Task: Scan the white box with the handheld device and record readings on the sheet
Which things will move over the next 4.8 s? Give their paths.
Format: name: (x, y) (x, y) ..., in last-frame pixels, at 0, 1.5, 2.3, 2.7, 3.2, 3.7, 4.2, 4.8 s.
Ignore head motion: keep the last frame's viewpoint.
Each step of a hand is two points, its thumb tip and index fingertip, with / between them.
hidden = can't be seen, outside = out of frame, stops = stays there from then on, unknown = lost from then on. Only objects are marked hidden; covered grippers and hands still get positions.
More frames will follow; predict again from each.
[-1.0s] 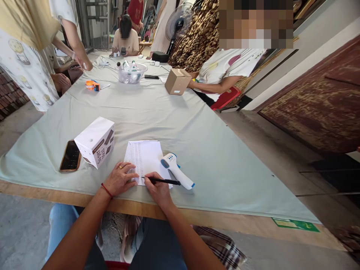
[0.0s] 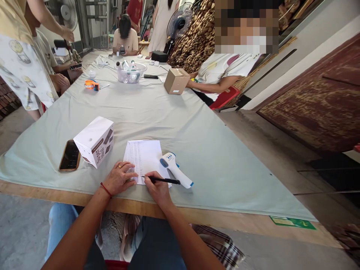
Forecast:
black pen: (162, 180) (163, 180) (166, 180) (165, 180) (164, 179) (161, 178) (152, 175) (152, 175)
right hand: (146, 177)/(145, 179) (146, 176)/(145, 178) (149, 176)/(148, 178) (148, 176)/(147, 178) (147, 176)/(147, 178) (159, 168)/(151, 162) (168, 168)/(174, 160) (168, 171)/(168, 169)

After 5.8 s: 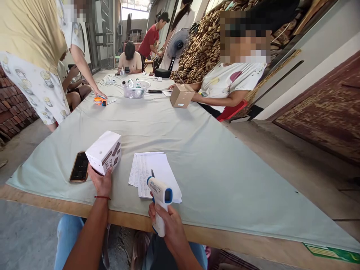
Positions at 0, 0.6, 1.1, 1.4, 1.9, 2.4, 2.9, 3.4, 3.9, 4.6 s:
white and blue infrared thermometer: hidden (150, 188) (143, 180) (143, 180) (143, 181) (144, 181) (191, 193) (204, 195) (186, 181) (184, 183)
white Super Meal box: (105, 153) (134, 168) (133, 168) (133, 167) (133, 168) (133, 167) (124, 160) (112, 154) stops
left hand: (110, 166)/(91, 160) (124, 175)/(122, 166) (124, 175)/(120, 162) (125, 175)/(121, 164) (126, 177)/(123, 167) (126, 176)/(122, 166) (119, 170)/(112, 162) (113, 167)/(102, 160) (116, 167)/(95, 159) (142, 196)/(143, 185)

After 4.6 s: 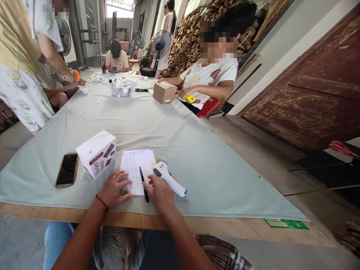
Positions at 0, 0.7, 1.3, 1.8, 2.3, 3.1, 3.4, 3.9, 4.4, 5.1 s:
black pen: (144, 184) (165, 193) (161, 193) stops
left hand: (132, 195)/(132, 184) (132, 196)/(134, 189) (133, 196)/(136, 193) stops
right hand: (147, 182)/(147, 178) (160, 185)/(154, 182) (144, 189)/(145, 191) stops

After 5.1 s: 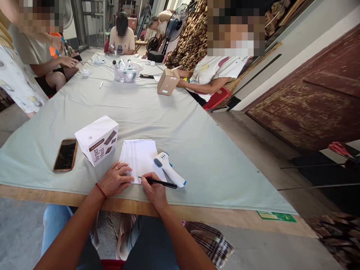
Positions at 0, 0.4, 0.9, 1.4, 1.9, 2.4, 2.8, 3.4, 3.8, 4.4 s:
black pen: (158, 181) (158, 181) (160, 182) (160, 182) (159, 183) (149, 182) (151, 179) (153, 177) stops
white and blue infrared thermometer: (169, 169) (169, 169) (169, 169) (169, 169) (169, 169) (169, 169) (169, 169) (169, 161) (139, 171) (126, 174)
white Super Meal box: (98, 140) (98, 140) (98, 140) (98, 140) (98, 140) (98, 140) (97, 141) (101, 143) (111, 148) (114, 147)
left hand: (131, 183)/(134, 181) (131, 183)/(134, 180) (131, 183)/(134, 181) (131, 184)/(134, 181) (130, 185)/(132, 181) (118, 175)/(118, 165) (101, 157)/(78, 150) (100, 157)/(87, 151) (104, 158)/(102, 152) (107, 158)/(103, 151)
right hand: (143, 177)/(143, 180) (144, 178)/(143, 180) (145, 177)/(144, 180) (144, 177)/(144, 180) (143, 176)/(144, 181) (150, 174)/(146, 164) (154, 170)/(144, 164) (164, 164)/(169, 159) (131, 171)/(133, 183) (119, 173)/(120, 184)

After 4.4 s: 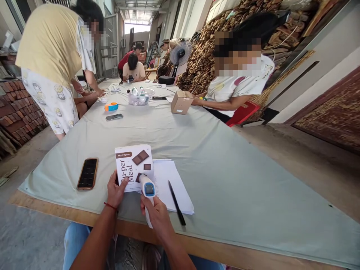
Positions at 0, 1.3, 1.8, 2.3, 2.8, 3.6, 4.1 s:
black pen: (177, 203) (177, 203) (177, 203) (177, 203) (177, 203) (174, 200) (194, 213)
white and blue infrared thermometer: (148, 195) (152, 196) (192, 200) (211, 201) (197, 191) (201, 196) (201, 196)
white Super Meal box: (134, 167) (134, 167) (121, 160) (111, 158) stops
left hand: (127, 178)/(123, 170) (129, 178)/(123, 170) (121, 174)/(107, 165) (119, 173)/(97, 165) (140, 190)/(143, 182) (154, 208)/(152, 200) (154, 208)/(152, 201)
right hand: (141, 194)/(142, 206) (145, 196)/(145, 206) (179, 199)/(177, 206) (196, 200)/(192, 200) (192, 195)/(197, 188) (171, 196)/(167, 186) (181, 198)/(175, 197)

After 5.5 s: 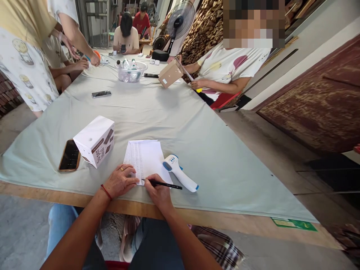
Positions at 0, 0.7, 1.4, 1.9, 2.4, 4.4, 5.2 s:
black pen: (163, 184) (166, 184) (164, 184) (166, 183) (163, 184) (153, 180) hidden
white and blue infrared thermometer: (179, 172) (179, 172) (179, 172) (179, 172) (179, 172) (179, 172) (150, 170)
white Super Meal box: (94, 140) (94, 140) (94, 140) (94, 140) (94, 140) (96, 143) (113, 146)
left hand: (137, 184)/(139, 182) (136, 183)/(139, 181) (137, 184)/(140, 181) (136, 184)/(140, 181) (136, 183)/(140, 182) (101, 158)/(87, 151) (106, 158)/(101, 150)
right hand: (146, 180)/(147, 183) (148, 179)/(148, 183) (147, 180)/(148, 183) (148, 180)/(148, 183) (148, 180)/(148, 183) (166, 170)/(163, 160) (142, 172)/(139, 176)

